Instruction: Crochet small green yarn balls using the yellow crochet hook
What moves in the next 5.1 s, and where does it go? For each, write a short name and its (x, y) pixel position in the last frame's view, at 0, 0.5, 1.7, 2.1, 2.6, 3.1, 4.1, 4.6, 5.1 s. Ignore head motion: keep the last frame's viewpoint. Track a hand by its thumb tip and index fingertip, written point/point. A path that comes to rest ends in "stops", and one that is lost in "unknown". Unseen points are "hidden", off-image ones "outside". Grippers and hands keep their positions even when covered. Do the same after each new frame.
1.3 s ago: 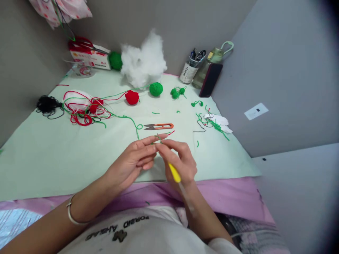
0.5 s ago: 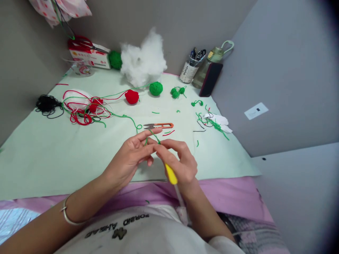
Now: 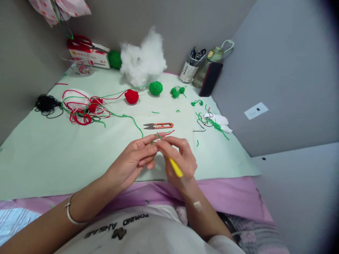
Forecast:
yellow crochet hook: (176, 168) (195, 139) (201, 146) (195, 141) (203, 147) (170, 168) (201, 152) (178, 167) (193, 146)
small green crochet piece with working yarn: (158, 142) (161, 145) (157, 141) (160, 146) (159, 142) (159, 143) (160, 143) (159, 142) (162, 147)
right hand: (165, 149)/(156, 145) (182, 139)/(171, 141) (183, 142)/(174, 141) (181, 140)/(170, 142) (182, 144)/(171, 143) (162, 149)/(154, 141) (178, 146)/(169, 143) (163, 151)/(155, 143) (175, 143)/(168, 141)

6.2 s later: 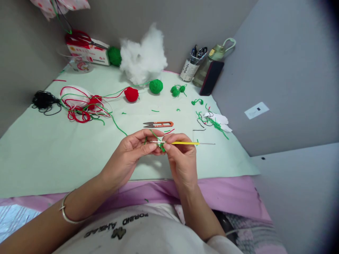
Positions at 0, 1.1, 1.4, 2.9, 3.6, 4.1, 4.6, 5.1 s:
yellow crochet hook: (185, 143) (187, 143) (189, 145) (185, 173) (191, 151) (193, 148) (168, 174) (184, 161)
small green crochet piece with working yarn: (162, 147) (162, 140) (165, 139) (158, 142) (160, 140) (161, 142) (159, 139) (159, 140)
left hand: (161, 142)/(164, 136) (161, 137)/(162, 124) (167, 141)/(166, 128) (160, 144)/(159, 129) (164, 142)/(163, 129) (165, 142)/(168, 129) (162, 142)/(163, 128) (165, 143)/(166, 130)
right hand: (163, 144)/(169, 144) (163, 137)/(168, 138) (166, 136)/(171, 137) (163, 156)/(155, 147) (168, 146)/(160, 139) (173, 141)/(166, 140) (162, 152)/(152, 147) (165, 147)/(157, 140)

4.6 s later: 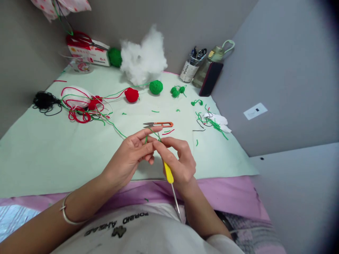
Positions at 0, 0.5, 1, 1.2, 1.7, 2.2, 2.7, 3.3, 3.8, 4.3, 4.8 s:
yellow crochet hook: (169, 174) (185, 161) (199, 145) (201, 140) (197, 145) (204, 144) (197, 160) (191, 157) (195, 150) (199, 143) (206, 145)
left hand: (163, 143)/(164, 129) (166, 144)/(167, 131) (165, 141)/(168, 131) (161, 139)/(165, 131) (165, 142)/(169, 132) (161, 139)/(164, 131) (163, 140)/(164, 129) (168, 144)/(169, 132) (166, 141)/(168, 131) (166, 142)/(169, 135) (160, 140)/(160, 137)
right hand: (163, 152)/(153, 148) (165, 147)/(158, 141) (178, 139)/(171, 138) (185, 139)/(175, 139) (180, 141)/(170, 141) (183, 140)/(174, 138) (173, 150)/(165, 144) (169, 147)/(162, 142) (175, 142)/(168, 139) (179, 139)/(170, 139) (188, 140)/(180, 140)

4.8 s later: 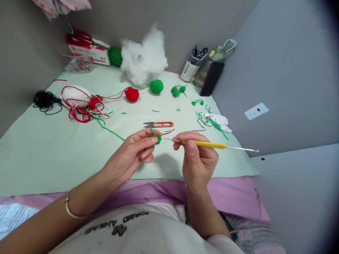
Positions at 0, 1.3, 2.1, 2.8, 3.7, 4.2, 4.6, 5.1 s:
yellow crochet hook: (207, 145) (204, 145) (200, 152) (196, 154) (198, 140) (206, 143) (203, 144) (198, 147)
left hand: (161, 139)/(161, 136) (163, 140)/(161, 139) (164, 140)/(161, 138) (166, 142)/(166, 127) (164, 142)/(161, 140) (162, 142)/(159, 139) (163, 142)/(159, 139) (164, 143)/(162, 141)
right hand: (189, 140)/(180, 139) (183, 140)/(175, 141) (178, 146)/(172, 143) (175, 146)/(168, 142) (182, 136)/(175, 136) (188, 138)/(180, 139) (183, 139)/(176, 139) (177, 142)/(169, 142)

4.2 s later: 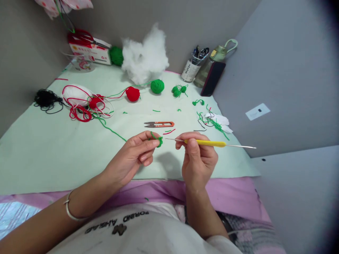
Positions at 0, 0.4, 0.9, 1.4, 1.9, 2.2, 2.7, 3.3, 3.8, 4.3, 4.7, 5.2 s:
yellow crochet hook: (207, 143) (204, 144) (200, 148) (192, 150) (188, 170) (203, 148) (199, 146) (170, 173) (195, 150) (192, 146) (198, 153) (194, 147)
left hand: (163, 142)/(160, 139) (163, 142)/(160, 139) (165, 143)/(162, 141) (167, 144)/(168, 125) (161, 144)/(160, 126) (162, 141)/(163, 130) (164, 143)/(164, 127) (165, 142)/(164, 128) (165, 142)/(165, 129) (164, 140)/(167, 129) (160, 139)/(161, 130) (163, 142)/(167, 132)
right hand: (190, 138)/(181, 139) (184, 139)/(177, 139) (178, 142)/(170, 143) (171, 144)/(167, 142) (166, 152)/(158, 147) (181, 143)/(173, 142) (177, 142)/(171, 141) (162, 150)/(153, 146) (170, 144)/(162, 140) (172, 141)/(165, 140) (174, 146)/(165, 142) (175, 141)/(166, 141)

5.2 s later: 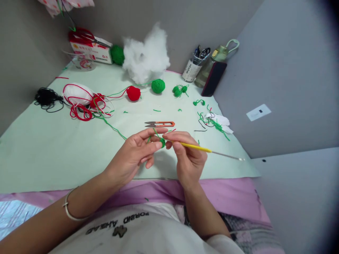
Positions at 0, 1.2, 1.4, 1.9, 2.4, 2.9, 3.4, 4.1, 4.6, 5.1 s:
yellow crochet hook: (196, 147) (199, 140) (202, 147) (192, 167) (203, 146) (204, 150) (204, 148) (204, 149) (201, 145) (204, 154)
left hand: (165, 142)/(168, 132) (165, 141)/(166, 133) (163, 141)/(163, 134) (159, 140)/(159, 130) (163, 141)/(164, 131) (164, 144)/(166, 134) (161, 144)/(163, 136) stops
right hand: (176, 141)/(167, 141) (184, 138)/(174, 139) (182, 142)/(173, 140) (169, 152)/(160, 150) (186, 141)/(177, 140) (184, 143)/(176, 141) (184, 143)/(174, 141) (185, 143)/(176, 142) (184, 141)/(175, 142) (182, 147)/(173, 146)

